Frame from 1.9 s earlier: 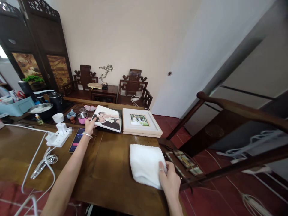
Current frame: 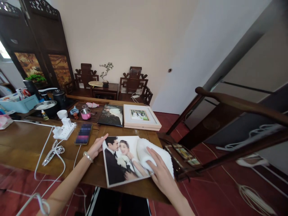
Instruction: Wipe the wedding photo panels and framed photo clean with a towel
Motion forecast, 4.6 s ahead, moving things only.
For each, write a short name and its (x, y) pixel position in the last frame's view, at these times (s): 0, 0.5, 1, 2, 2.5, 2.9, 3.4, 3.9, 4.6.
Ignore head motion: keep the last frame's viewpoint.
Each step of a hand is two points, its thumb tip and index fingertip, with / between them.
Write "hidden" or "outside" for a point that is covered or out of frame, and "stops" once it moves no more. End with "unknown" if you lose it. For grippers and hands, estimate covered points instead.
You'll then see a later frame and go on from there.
white wedding couple photo panel: (126, 159) (123, 149) (122, 148) (126, 149) (123, 148) (125, 148) (122, 148) (123, 150) (123, 150)
folded white towel: (154, 157) (146, 155) (145, 150) (140, 142) (142, 154) (139, 143) (142, 150) (140, 158) (137, 151)
left hand: (110, 135)/(110, 141) (113, 143)/(111, 137) (110, 140)/(107, 134) (112, 149)/(112, 137) (113, 149)/(112, 137) (112, 147)/(112, 137) (113, 148)/(113, 137) (110, 146)/(112, 137) (109, 145)/(112, 137)
right hand: (156, 171)/(145, 165) (151, 170)/(140, 165) (147, 165)/(136, 159) (142, 151)/(131, 146) (147, 171)/(138, 170) (140, 151)/(133, 149) (142, 163)/(136, 162) (141, 173)/(132, 170) (134, 162)/(125, 157)

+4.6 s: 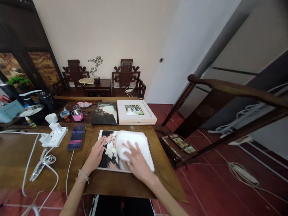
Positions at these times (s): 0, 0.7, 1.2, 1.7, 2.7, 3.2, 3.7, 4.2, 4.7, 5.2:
folded white towel: (134, 149) (130, 146) (128, 137) (128, 162) (135, 147) (132, 155) (113, 134) (140, 160) (136, 136) (136, 157)
right hand: (132, 161)/(122, 157) (127, 159)/(118, 155) (123, 148)/(116, 144) (131, 181)/(122, 181) (129, 159)/(120, 154) (132, 169)/(125, 170) (106, 140)/(104, 138) (143, 177)/(135, 177) (133, 143)/(129, 144) (140, 174)/(133, 175)

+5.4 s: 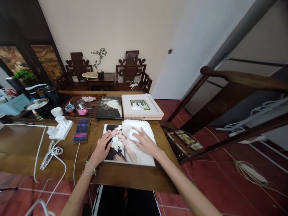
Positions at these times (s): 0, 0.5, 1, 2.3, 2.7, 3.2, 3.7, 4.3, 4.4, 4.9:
white wedding couple photo panel: (126, 144) (125, 142) (126, 144) (122, 141) (124, 142) (121, 143) (122, 141) (122, 139) (122, 138) (123, 137)
folded white towel: (138, 133) (142, 159) (137, 135) (133, 143) (131, 145) (129, 134) (129, 136) (132, 134) (134, 133) (131, 136)
right hand: (136, 142)/(131, 141) (145, 178)/(137, 179) (133, 144)/(128, 142) (130, 152)/(126, 151) (125, 158)/(121, 155) (118, 141)/(118, 134) (126, 144)/(126, 138) (125, 140)/(125, 136) (125, 140)/(124, 136) (131, 149)/(126, 147)

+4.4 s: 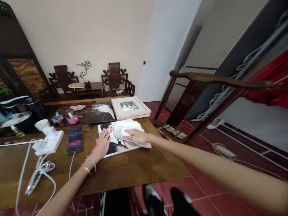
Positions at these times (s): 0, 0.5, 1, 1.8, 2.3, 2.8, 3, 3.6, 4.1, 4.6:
folded white towel: (129, 131) (127, 133) (131, 143) (131, 139) (128, 131) (127, 128) (130, 140) (115, 125) (135, 128) (133, 128)
right hand: (123, 139)/(121, 136) (130, 145)/(124, 145) (131, 158)/(125, 155) (133, 151)/(129, 152) (128, 145)/(125, 147) (126, 139)/(122, 140) (129, 154)/(124, 155) (108, 124)/(109, 129) (135, 132)/(136, 137) (132, 135)/(134, 139)

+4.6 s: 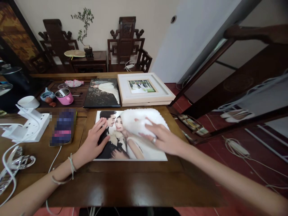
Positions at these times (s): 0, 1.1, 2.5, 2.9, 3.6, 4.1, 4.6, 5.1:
folded white towel: (144, 123) (144, 136) (135, 133) (131, 128) (134, 149) (126, 154) (147, 125) (141, 136)
right hand: (141, 136)/(143, 139) (154, 158)/(142, 161) (138, 153)/(121, 149) (137, 147)/(119, 143) (139, 174)/(120, 168) (134, 178)/(118, 180) (156, 146)/(138, 142) (152, 157)/(137, 158)

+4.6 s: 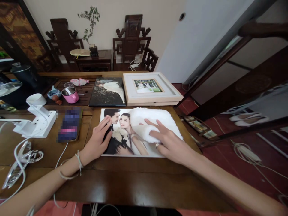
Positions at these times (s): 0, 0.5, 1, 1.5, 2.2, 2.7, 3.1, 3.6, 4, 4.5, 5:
folded white towel: (153, 125) (148, 136) (151, 153) (151, 121) (152, 123) (156, 148) (148, 118) (158, 152) (152, 124) (155, 135) (159, 148)
right hand: (162, 147)/(144, 142) (159, 158)/(143, 157) (162, 177)/(152, 181) (156, 139)/(145, 138) (157, 141)/(146, 140) (169, 171)/(157, 174) (155, 134)/(144, 133) (171, 178)/(159, 181) (157, 142)/(144, 141) (164, 156)/(150, 155) (169, 172)/(158, 175)

